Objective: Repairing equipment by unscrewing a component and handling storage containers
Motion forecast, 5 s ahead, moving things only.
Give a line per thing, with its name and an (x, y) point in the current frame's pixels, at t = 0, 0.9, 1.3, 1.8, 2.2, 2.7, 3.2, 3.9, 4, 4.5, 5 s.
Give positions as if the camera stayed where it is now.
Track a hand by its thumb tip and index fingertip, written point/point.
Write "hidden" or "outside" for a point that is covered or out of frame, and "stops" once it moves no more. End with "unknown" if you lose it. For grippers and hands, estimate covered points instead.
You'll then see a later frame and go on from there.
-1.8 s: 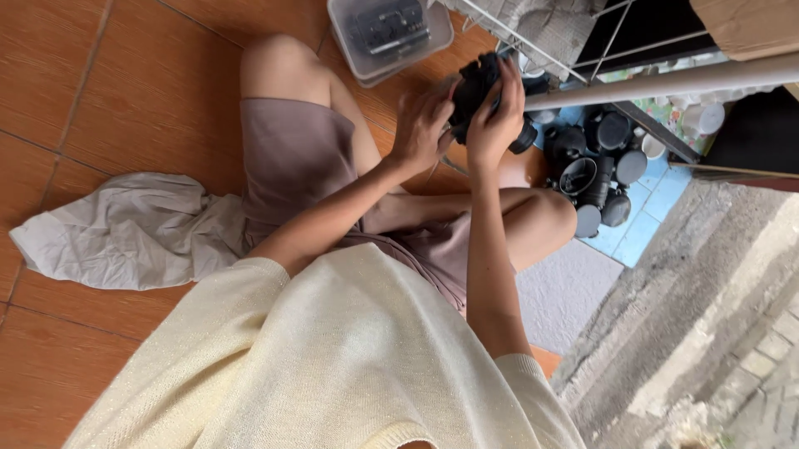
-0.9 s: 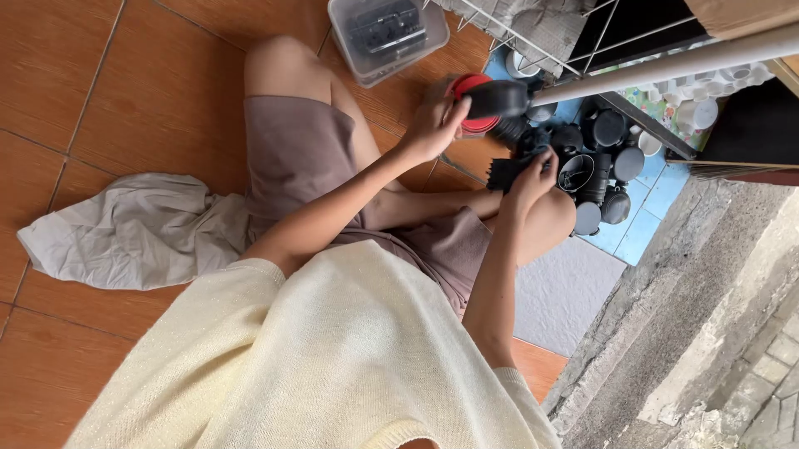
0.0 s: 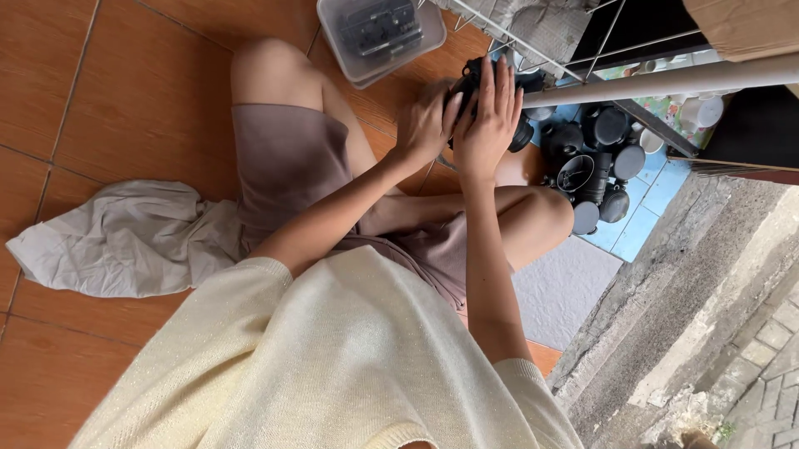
small dark wiping cloth: (478, 77) (485, 85) (470, 108) (493, 72) (478, 91) (472, 97) (493, 64) (464, 115) (466, 116) (487, 59) (483, 74)
left hand: (455, 94)/(458, 83) (456, 103)/(457, 86) (459, 110)/(453, 84) (462, 117)/(453, 117) (458, 106)/(460, 89) (458, 109)/(455, 93) (462, 113)/(458, 90) (453, 102)/(458, 92) (455, 107)/(456, 86) (461, 110)/(458, 85) (454, 101)/(457, 88)
right hand: (471, 96)/(487, 57) (480, 118)/(490, 76) (465, 115)/(490, 83) (514, 64)/(509, 53) (476, 102)/(485, 61) (465, 109)/(481, 73) (520, 54)/(515, 39) (461, 147)/(464, 110) (468, 133)/(473, 89) (511, 44)/(501, 34) (472, 94)/(484, 67)

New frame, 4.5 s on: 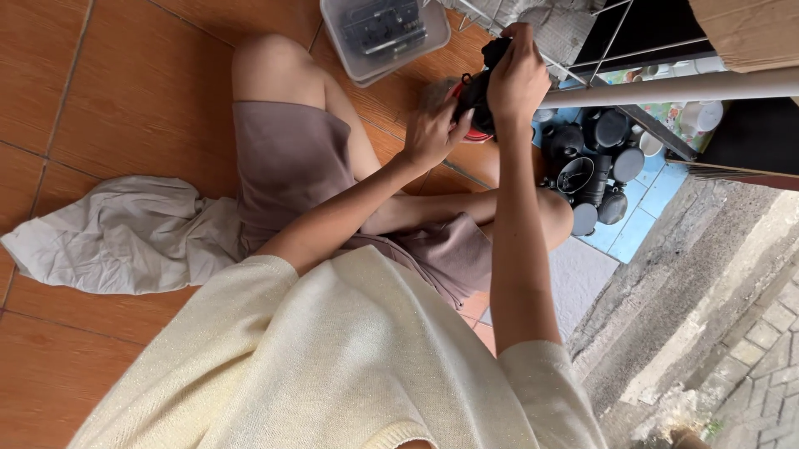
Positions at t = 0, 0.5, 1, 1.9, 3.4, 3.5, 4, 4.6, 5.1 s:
round black plastic cap housing: (484, 102) (490, 104) (484, 103) (472, 124) (476, 115) (476, 115) (478, 103) (474, 110) (475, 98)
small dark wiping cloth: (494, 60) (491, 75) (477, 84) (494, 102) (460, 132) (459, 136) (465, 71) (464, 112) (461, 81)
left hand: (468, 110)/(465, 85) (462, 101)/(465, 88) (462, 115)/(456, 84) (461, 95)/(460, 93) (446, 90)/(456, 90) (450, 93)/(456, 91) (457, 104)/(456, 84) (448, 89)/(453, 91) (448, 95)/(452, 88)
right hand: (519, 45)/(510, 35) (479, 94)/(492, 68) (470, 115)/(484, 71) (496, 121)/(503, 94) (466, 157)/(466, 120) (464, 145)/(470, 104) (476, 61)/(474, 60) (460, 142)/(461, 99) (458, 91)/(468, 55)

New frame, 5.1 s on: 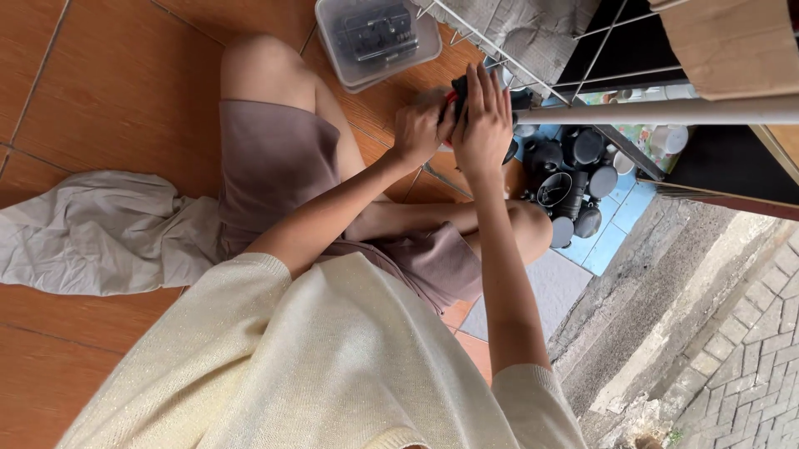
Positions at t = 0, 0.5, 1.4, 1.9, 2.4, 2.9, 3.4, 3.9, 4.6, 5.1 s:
round black plastic cap housing: (477, 107) (476, 117) (478, 111) (473, 118) (482, 122) (436, 67) (350, 19) (363, 37) (390, 100) (400, 64)
small dark wiping cloth: (464, 90) (464, 55) (467, 96) (476, 68) (492, 179) (461, 182) (477, 113) (433, 92) (477, 148) hidden
clear jar with red lid: (444, 102) (444, 102) (444, 102) (444, 102) (444, 102) (461, 144) (452, 153) stops
clear plastic box with dark parts: (377, 39) (377, 39) (377, 39) (377, 39) (377, 39) (377, 39) (377, 39) (399, 30) (413, 121) (413, 121)
left hand: (451, 103)/(455, 96) (454, 111)/(448, 103) (455, 114)/(460, 96) (458, 119)/(455, 104) (461, 109)/(461, 102) (399, 69)/(414, 56) (320, 52)/(319, 41) (335, 43)/(322, 44) (361, 105)/(362, 108) (367, 69)/(371, 81)
right hand: (461, 99)/(473, 65) (479, 54)/(474, 49) (463, 112)/(476, 74) (488, 50)/(487, 65) (518, 147)/(511, 138) (448, 165)/(482, 120) (475, 106)/(477, 96) (423, 69)/(423, 65) (480, 136)/(479, 131) (415, 214)/(465, 151)

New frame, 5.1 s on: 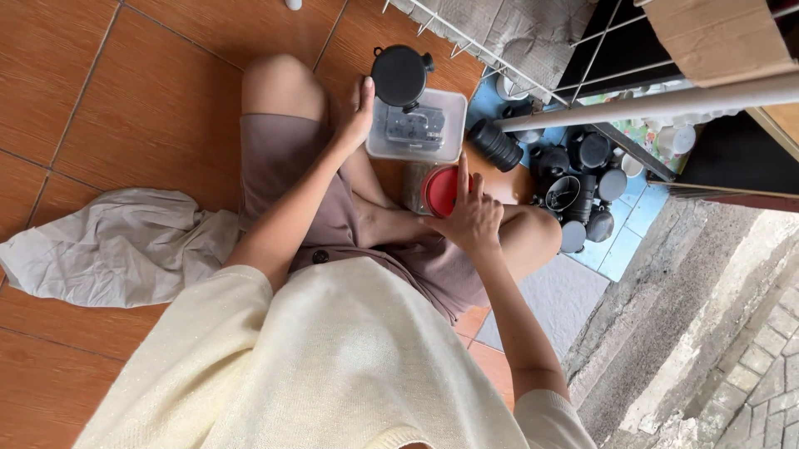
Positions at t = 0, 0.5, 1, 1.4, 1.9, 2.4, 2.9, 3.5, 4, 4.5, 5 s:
round black plastic cap housing: (399, 75) (399, 83) (401, 85) (395, 76) (502, 82) (498, 65) (496, 77) (495, 67) (498, 65) (497, 67) (509, 64)
small dark wiping cloth: hidden hidden hidden hidden (567, 96) (508, 68) (514, 57) (503, 47) (508, 29) (506, 29) (518, 16)
clear jar with red lid: (437, 191) (457, 187) (466, 123) (460, 105) (481, 113) stops
left hand: (368, 82)/(373, 94) (371, 89)/(372, 100) (372, 96)/(378, 101) (366, 86)/(370, 92) (471, 61)/(457, 77) (484, 71)/(469, 78) (484, 75)/(466, 89) (485, 72)/(462, 90) (488, 66)/(476, 67) (490, 72)/(482, 64) (491, 68)/(475, 81)
right hand: (423, 219)/(468, 154) (451, 214)/(481, 144) (468, 153)/(501, 72) (429, 134)/(490, 49) (599, 73)/(589, 41) (510, 33)/(504, 24) (528, 18)/outside (502, 31)/outside (515, 15)/outside (511, 23)/outside outside

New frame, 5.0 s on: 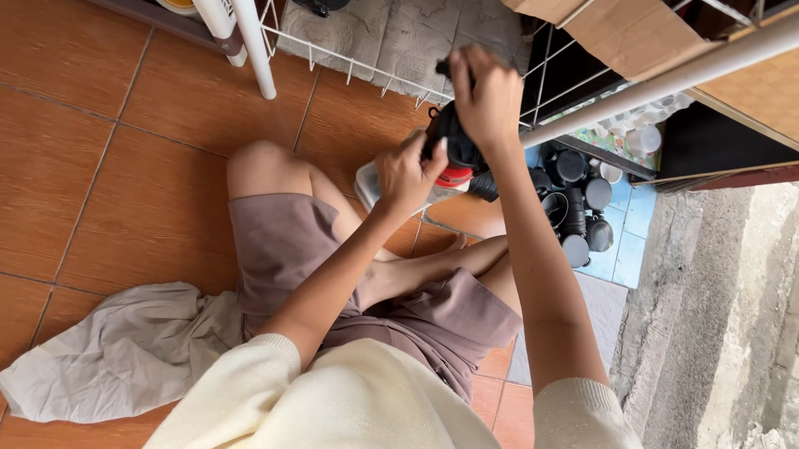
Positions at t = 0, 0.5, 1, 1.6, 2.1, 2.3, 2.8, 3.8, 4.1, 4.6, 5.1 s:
round black plastic cap housing: (457, 133) (450, 135) (456, 135) (448, 135) (456, 132) (445, 139) (449, 137) (449, 121) (455, 126) (460, 124) (474, 155)
small dark wiping cloth: (454, 94) (447, 109) (455, 92) (447, 102) (452, 88) (441, 96) (447, 94) (455, 99) (454, 101) (464, 185) (454, 210)
left hand: (441, 140)/(430, 152) (439, 142)/(427, 151) (441, 144)/(434, 148) (439, 141)/(424, 156) (441, 138)/(428, 147) (437, 136)/(422, 150) (448, 143)/(427, 158) (444, 131)/(423, 151) (444, 135)/(423, 154) (430, 128)/(419, 155) (456, 157)/(425, 171)
right hand: (458, 57)/(460, 64) (447, 127)/(446, 82) (457, 48)/(465, 78) (449, 117)/(447, 76) (452, 37)/(461, 70) (444, 105)/(443, 74) (448, 105)/(446, 67) (453, 127)/(445, 90) (450, 77)/(458, 84) (486, 124)/(468, 125) (498, 159)/(488, 153)

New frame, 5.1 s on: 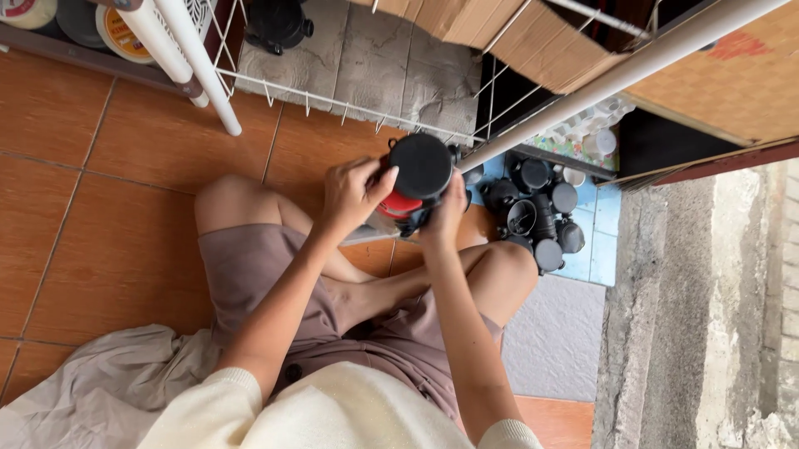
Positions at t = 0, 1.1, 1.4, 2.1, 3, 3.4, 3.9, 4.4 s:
round black plastic cap housing: (419, 166) (407, 159) (404, 163) (409, 160) (414, 156) (407, 154) (409, 154) (401, 161)
small dark wiping cloth: (416, 221) (389, 147) (390, 134) (399, 155) (436, 135) (413, 118) (430, 117) (400, 127)
left hand: (401, 170)/(376, 185) (372, 147)/(372, 171) (380, 155)/(374, 176) (380, 155)/(372, 172) (392, 163)/(378, 181) (392, 165)/(380, 183) (392, 163)/(380, 179) (387, 169)/(374, 184)
right hand: (451, 168)/(441, 164) (385, 164)/(372, 131) (386, 153)/(377, 116) (396, 179)/(388, 147) (434, 127)/(424, 103) (401, 124)/(398, 105) (440, 118)/(436, 93) (392, 121)/(400, 126)

